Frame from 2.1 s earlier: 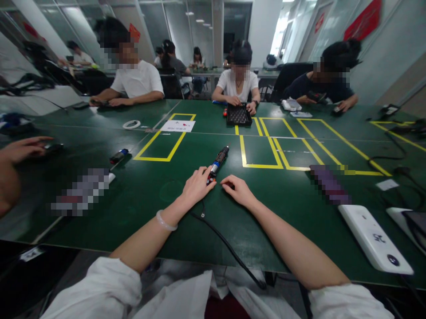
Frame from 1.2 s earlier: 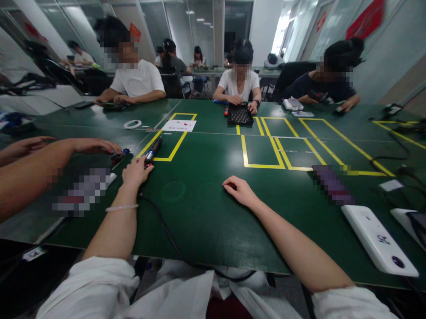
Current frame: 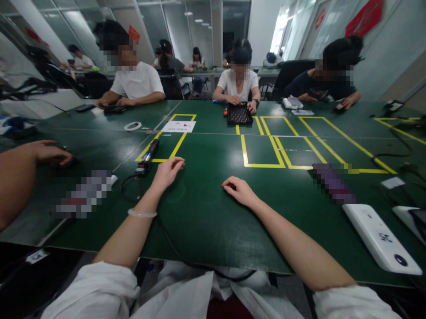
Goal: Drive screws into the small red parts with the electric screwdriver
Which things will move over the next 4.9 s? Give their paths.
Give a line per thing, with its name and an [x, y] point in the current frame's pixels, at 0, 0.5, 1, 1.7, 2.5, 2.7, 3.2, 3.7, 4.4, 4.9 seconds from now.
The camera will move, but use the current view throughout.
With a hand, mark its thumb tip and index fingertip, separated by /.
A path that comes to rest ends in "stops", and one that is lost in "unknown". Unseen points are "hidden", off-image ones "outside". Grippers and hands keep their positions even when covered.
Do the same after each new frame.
black and blue corded electric screwdriver: [148, 156] [148, 156] [148, 156] [148, 156] [151, 156] [162, 157] [211, 166] [220, 169] [220, 168] [208, 163]
small red part: [182, 165] [221, 187] [222, 183] [222, 181] [220, 185] [221, 185] [222, 183] [221, 184] [219, 184] hidden
left hand: [181, 163]/[183, 161] [223, 187]/[225, 179] [223, 186]/[225, 184] [213, 177]/[215, 175] [159, 169]/[149, 162] [171, 170]/[162, 164] [211, 184]/[210, 168] [219, 190]/[220, 173] [222, 186]/[220, 170] [209, 177]/[205, 164]

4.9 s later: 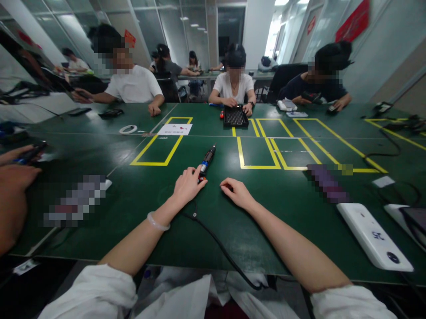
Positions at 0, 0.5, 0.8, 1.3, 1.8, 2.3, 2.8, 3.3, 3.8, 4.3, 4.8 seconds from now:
black and blue corded electric screwdriver: [204, 166] [158, 159] [150, 159] stops
left hand: [205, 180]/[201, 166] [160, 171]/[153, 162] [152, 172]/[145, 163] [152, 167]/[149, 167] [219, 184]/[224, 176] [220, 188]/[222, 181] [221, 190]/[222, 187] stops

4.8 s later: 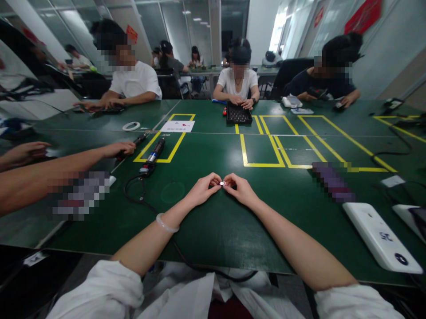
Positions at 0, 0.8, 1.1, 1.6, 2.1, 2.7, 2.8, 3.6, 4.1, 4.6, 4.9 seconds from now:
black and blue corded electric screwdriver: [153, 157] [153, 156] [153, 156] [173, 158] [212, 166] [222, 170] [221, 170] [219, 166] [163, 155] [141, 157] [140, 157]
left hand: [221, 187]/[223, 184] [158, 168]/[147, 164] [160, 169]/[151, 164] [181, 172]/[172, 164] [213, 185]/[211, 170] [220, 190]/[220, 173] [221, 190]/[221, 172] [216, 183]/[215, 167] [166, 166]/[158, 157] [146, 169]/[136, 162] [144, 169]/[137, 167]

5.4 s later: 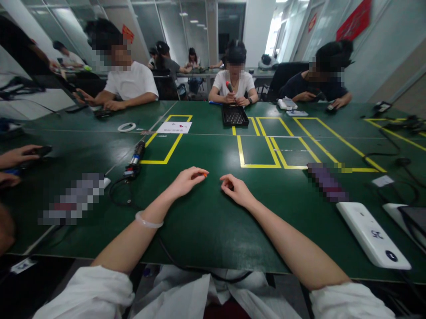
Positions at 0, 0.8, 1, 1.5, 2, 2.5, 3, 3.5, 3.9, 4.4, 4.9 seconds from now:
black and blue corded electric screwdriver: [135, 159] [135, 159] [135, 159] [135, 159] [135, 159] [135, 159] [157, 159] [211, 168] [219, 171] stops
small red part: [206, 175] [217, 187] stops
left hand: [203, 177]/[206, 173] [218, 191]/[219, 186] [218, 189]/[219, 186] [218, 188]/[219, 185] [201, 172]/[202, 167] [145, 170]/[134, 166] [167, 172]/[156, 166] [213, 187]/[211, 172] [220, 191]/[218, 175] [219, 191]/[218, 175] [222, 187]/[218, 173]

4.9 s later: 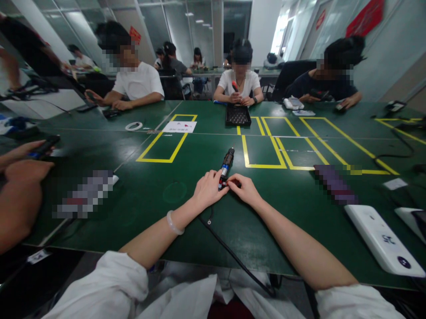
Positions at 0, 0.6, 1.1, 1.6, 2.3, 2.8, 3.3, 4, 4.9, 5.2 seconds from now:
black and blue corded electric screwdriver: [225, 169] [208, 164] [158, 154] [150, 155] stops
small red part: [224, 183] hidden hidden hidden [192, 164] [223, 185] stops
left hand: [227, 186]/[223, 172] [206, 178]/[203, 165] [161, 163]/[154, 157] [152, 166]/[146, 160] [190, 166]/[191, 164] [225, 189]/[226, 184] [224, 189]/[224, 185] [224, 189]/[225, 183] [223, 189]/[224, 186] [208, 177]/[211, 171]
right hand: [229, 184]/[228, 184] [227, 188]/[225, 188] [227, 188]/[225, 189] [227, 188]/[224, 189] [226, 188]/[225, 190] [224, 192]/[223, 189] [225, 189]/[225, 185] stops

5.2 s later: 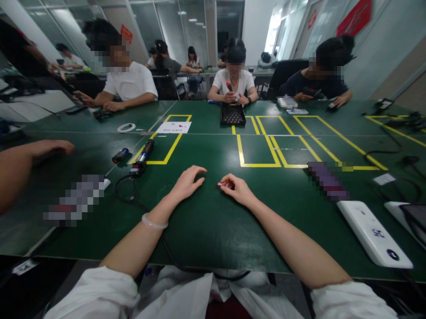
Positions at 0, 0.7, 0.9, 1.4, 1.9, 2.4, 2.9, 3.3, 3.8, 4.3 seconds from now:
black and blue corded electric screwdriver: [142, 158] [143, 157] [152, 158] [207, 167] [219, 172] [220, 169] [187, 163] [149, 154] [146, 153] [145, 156]
small red part: [218, 184] [217, 187] [217, 186] [222, 183] [221, 185] hidden hidden hidden hidden [197, 167]
left hand: [203, 179]/[205, 172] [150, 172]/[140, 164] [160, 171]/[149, 163] [212, 186]/[204, 171] [221, 192]/[218, 174] [222, 186]/[218, 170] [187, 176]/[182, 163] [152, 166]/[145, 157] [151, 167]/[144, 162] [197, 168]/[198, 168]

